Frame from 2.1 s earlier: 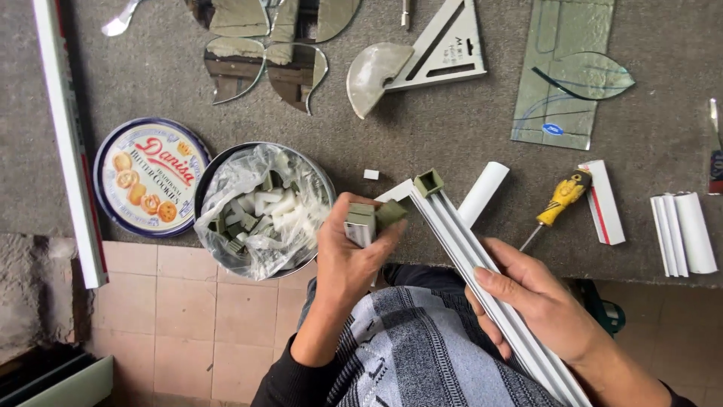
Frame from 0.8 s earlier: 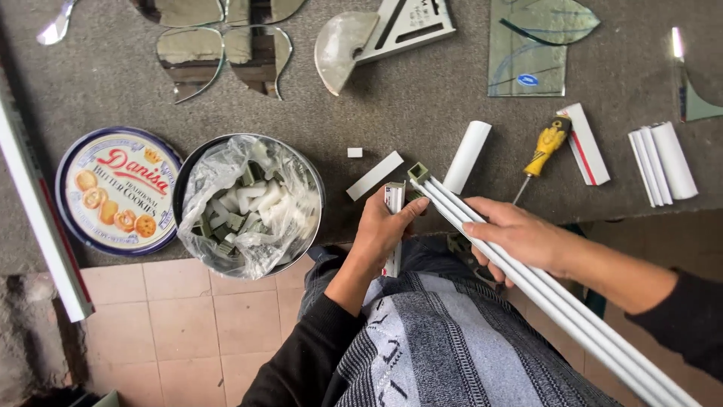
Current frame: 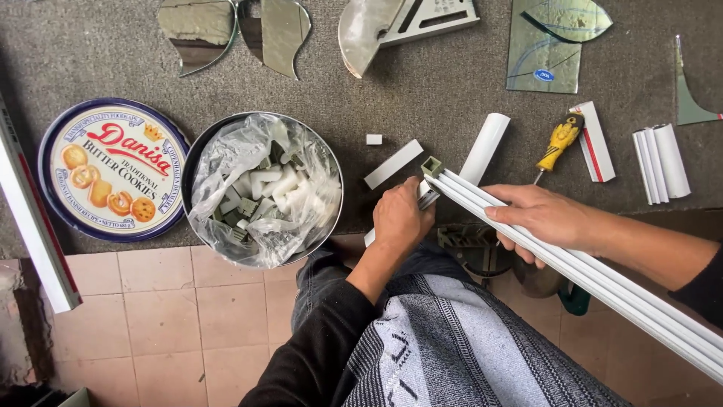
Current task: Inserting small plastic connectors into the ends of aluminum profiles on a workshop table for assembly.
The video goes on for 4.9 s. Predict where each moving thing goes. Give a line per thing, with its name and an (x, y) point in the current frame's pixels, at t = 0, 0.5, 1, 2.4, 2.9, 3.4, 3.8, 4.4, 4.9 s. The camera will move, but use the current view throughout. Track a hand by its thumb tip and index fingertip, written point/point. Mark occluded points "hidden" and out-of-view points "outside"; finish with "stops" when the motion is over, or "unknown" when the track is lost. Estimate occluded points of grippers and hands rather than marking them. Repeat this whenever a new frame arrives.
long white aluminum profile: (582, 275) (566, 151) (584, 129) (623, 127) (623, 127) (598, 132) (620, 130) (654, 139) (627, 182)
short white profile with red stripe: (398, 215) (408, 210) (416, 212) (441, 189) (443, 192) (429, 186) (421, 175) (428, 177) (439, 161)
green ribbed plastic connector: (423, 178) (423, 176) (421, 173) (461, 170) (462, 172) (441, 167) (427, 157) (428, 169) (459, 153)
green ribbed plastic connector: (432, 166) (453, 98) (445, 65) (463, 68) (463, 68) (440, 74) (455, 105) (469, 145) (444, 133)
left hand: (431, 205)/(420, 190) (438, 185)/(436, 169) (438, 179)/(441, 179) (471, 189)/(454, 173) (473, 182)/(463, 172) (456, 166)/(450, 172) (442, 160)/(429, 160) (454, 175)/(427, 157) (459, 162)/(438, 143)
right hand: (487, 212)/(475, 199) (518, 139)/(505, 113) (494, 96)/(491, 71) (491, 163)/(473, 144) (486, 169)/(466, 149) (525, 117)/(538, 78) (577, 135)/(574, 113) (611, 146)/(605, 145) (596, 205)/(583, 135)

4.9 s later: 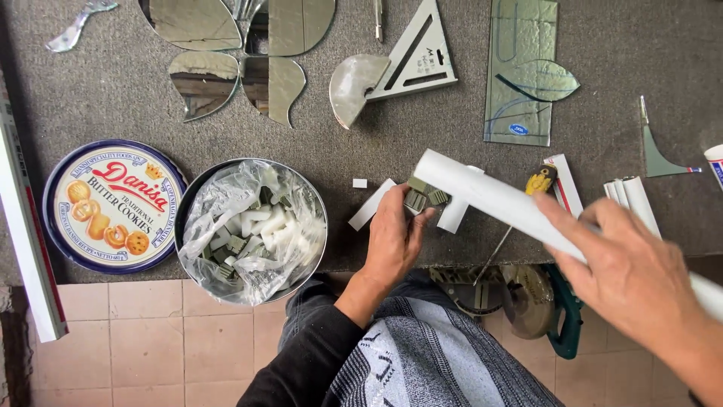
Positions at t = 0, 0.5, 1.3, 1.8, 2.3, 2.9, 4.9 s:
long white aluminum profile: (576, 237) (553, 314) (560, 351) outside outside outside hidden
short white profile with red stripe: (412, 208) (440, 251) (429, 278) hidden hidden hidden hidden
green ribbed plastic connector: (417, 183) (469, 236) (454, 264) (464, 318) outside outside hidden
left hand: (430, 210)/(413, 191) (487, 265)/(464, 226) (473, 289)/(467, 250) unknown
right hand: (554, 255)/(537, 192) (532, 326)/(549, 276) (521, 352)/(544, 309) (494, 359)/(467, 327) outside outside (553, 320)/(557, 304)

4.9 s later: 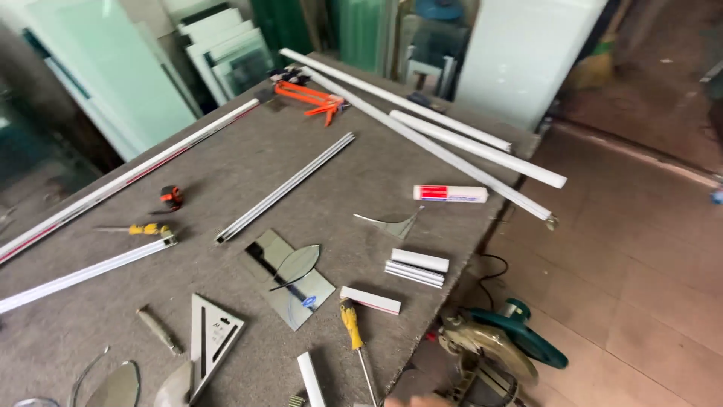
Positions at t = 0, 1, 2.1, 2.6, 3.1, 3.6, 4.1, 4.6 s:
long white aluminum profile: hidden (376, 250) (426, 335) (362, 285) (350, 248) (376, 233) stops
left hand: (301, 371)/(319, 376) outside outside outside outside (336, 400)/(321, 375) (354, 399)/(335, 381) outside
right hand: outside/(390, 401) (322, 293)/(327, 274) outside (283, 373)/(287, 354) (293, 298)/(292, 283) (242, 401)/outside outside outside

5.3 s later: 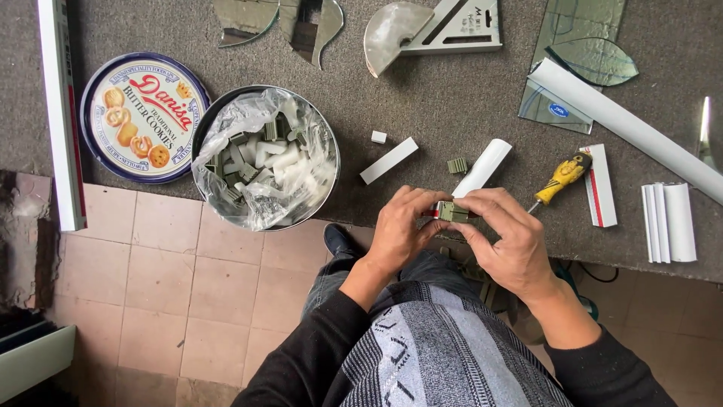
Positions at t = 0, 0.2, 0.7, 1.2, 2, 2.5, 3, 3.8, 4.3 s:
short white profile with red stripe: (432, 213) (431, 211) (425, 220) (416, 222) (424, 222) (428, 221) (430, 230) (435, 229) (426, 222)
yellow and black screwdriver: (554, 187) (554, 187) (554, 187) (554, 187) (467, 225) (469, 226) (457, 237) (469, 237) (567, 239)
left hand: (453, 225)/(449, 197) (453, 224)/(449, 192) (450, 223)/(449, 200) (445, 219)/(444, 197) (447, 221)/(445, 199) (452, 222)/(447, 206) (450, 223)/(446, 216) (452, 222)/(449, 205) (447, 225)/(443, 210)
right hand: (454, 221)/(455, 203) (454, 219)/(454, 201) (457, 219)/(452, 204) (511, 219)/(538, 216) (512, 286)/(512, 258) (520, 294)/(524, 267) (512, 293)/(511, 268) (527, 299)/(523, 282) (565, 309)/(572, 288)

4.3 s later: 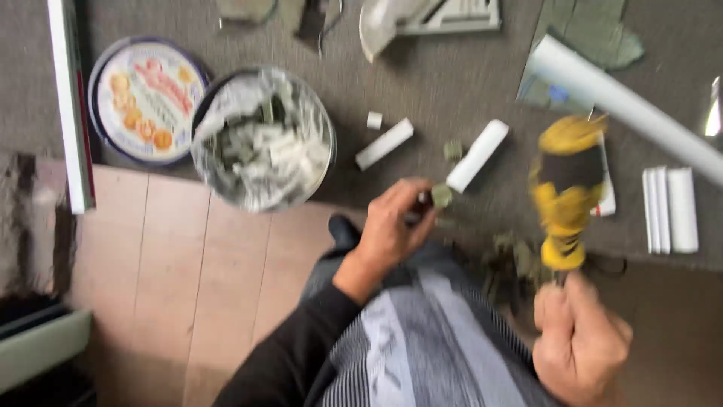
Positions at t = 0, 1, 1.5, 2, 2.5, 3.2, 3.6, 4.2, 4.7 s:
short white profile with red stripe: (418, 206) (416, 208) (414, 209) (416, 212) (417, 211) (429, 207) (443, 207) (439, 213) (437, 203)
green ribbed plastic connector: (441, 196) (434, 191) (434, 196) (437, 197) (440, 199) (448, 198) (464, 201) (482, 212) (473, 208)
yellow and black screwdriver: (565, 226) (540, 234) (524, 208) (462, 221) (480, 222) (543, 161) (477, 134) (481, 154) (459, 152)
left hand: (438, 209)/(435, 194) (435, 210)/(436, 185) (435, 210)/(436, 186) (435, 210)/(437, 194) (438, 214)/(436, 201) (444, 211)/(444, 188) (459, 223)/(457, 191) (475, 231)/(472, 201) (467, 222)/(465, 193)
right hand: (553, 292)/(562, 270) (525, 285)/(531, 263) (541, 279)/(549, 253) (506, 279)/(506, 256) (516, 283)/(516, 262) (511, 232)/(523, 202) (463, 212)/(475, 201) (482, 221)/(490, 203) (473, 218)/(483, 201)

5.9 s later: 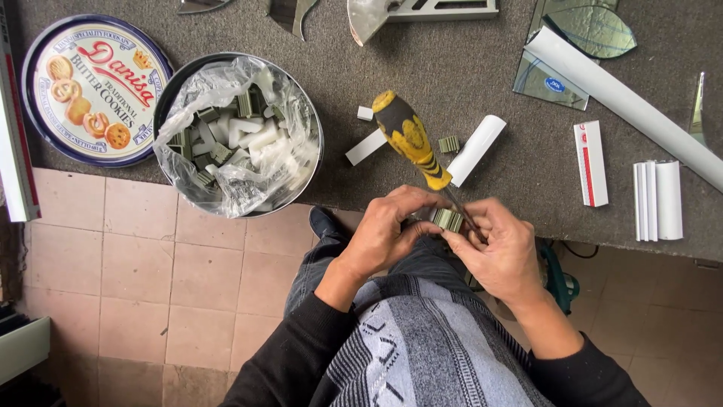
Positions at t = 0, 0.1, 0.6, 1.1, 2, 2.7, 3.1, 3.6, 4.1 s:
long white aluminum profile: (633, 113) (633, 113) (633, 113) (633, 113) (633, 113) (633, 113) (684, 121) (662, 139) (576, 285)
short white profile with red stripe: (420, 217) (418, 211) (419, 209) (422, 217) (423, 188) (416, 227) (418, 215) (425, 163) (427, 185)
green ribbed plastic connector: (448, 219) (447, 211) (445, 210) (448, 216) (415, 157) (425, 167) (435, 161) (442, 144) (445, 172)
yellow and black screwdriver: (427, 163) (439, 155) (495, 235) (543, 270) (474, 144) (542, 145) stops
left hand: (445, 226)/(450, 201) (443, 222)/(446, 198) (441, 217)/(441, 198) (440, 220)/(440, 200) (413, 167)/(421, 148) (425, 171)/(425, 161) (439, 169)/(429, 159) (447, 157)/(433, 142) (447, 179)/(437, 163)
right hand: (445, 232)/(459, 207) (465, 233)/(476, 207) (516, 290)/(520, 266) (534, 311)/(539, 295) (442, 211)/(454, 190) (541, 201)/(551, 182) (611, 128)/(639, 98) (644, 162)/(655, 98) (577, 293)/(550, 245)

